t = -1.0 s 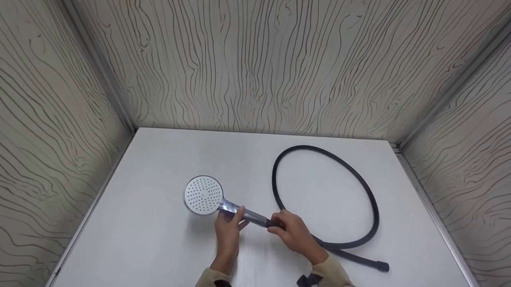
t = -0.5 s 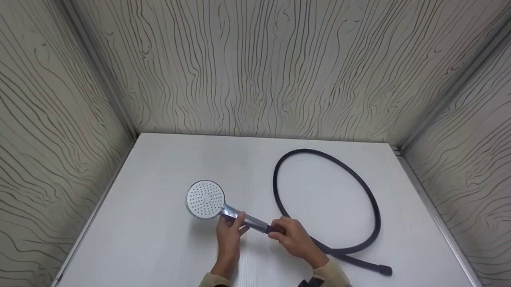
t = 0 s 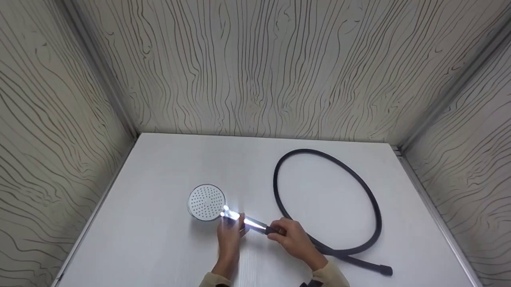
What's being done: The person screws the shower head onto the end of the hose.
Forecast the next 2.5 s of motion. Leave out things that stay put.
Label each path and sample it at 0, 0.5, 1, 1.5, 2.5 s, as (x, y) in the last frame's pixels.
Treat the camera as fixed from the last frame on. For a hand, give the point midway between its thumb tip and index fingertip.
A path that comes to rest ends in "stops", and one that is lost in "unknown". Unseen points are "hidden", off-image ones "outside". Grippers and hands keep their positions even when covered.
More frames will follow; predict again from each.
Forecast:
chrome shower head: (220, 210) (223, 211) (224, 214) (225, 216) (227, 220)
left hand: (246, 218) (249, 224) (249, 229) (250, 232) (251, 238)

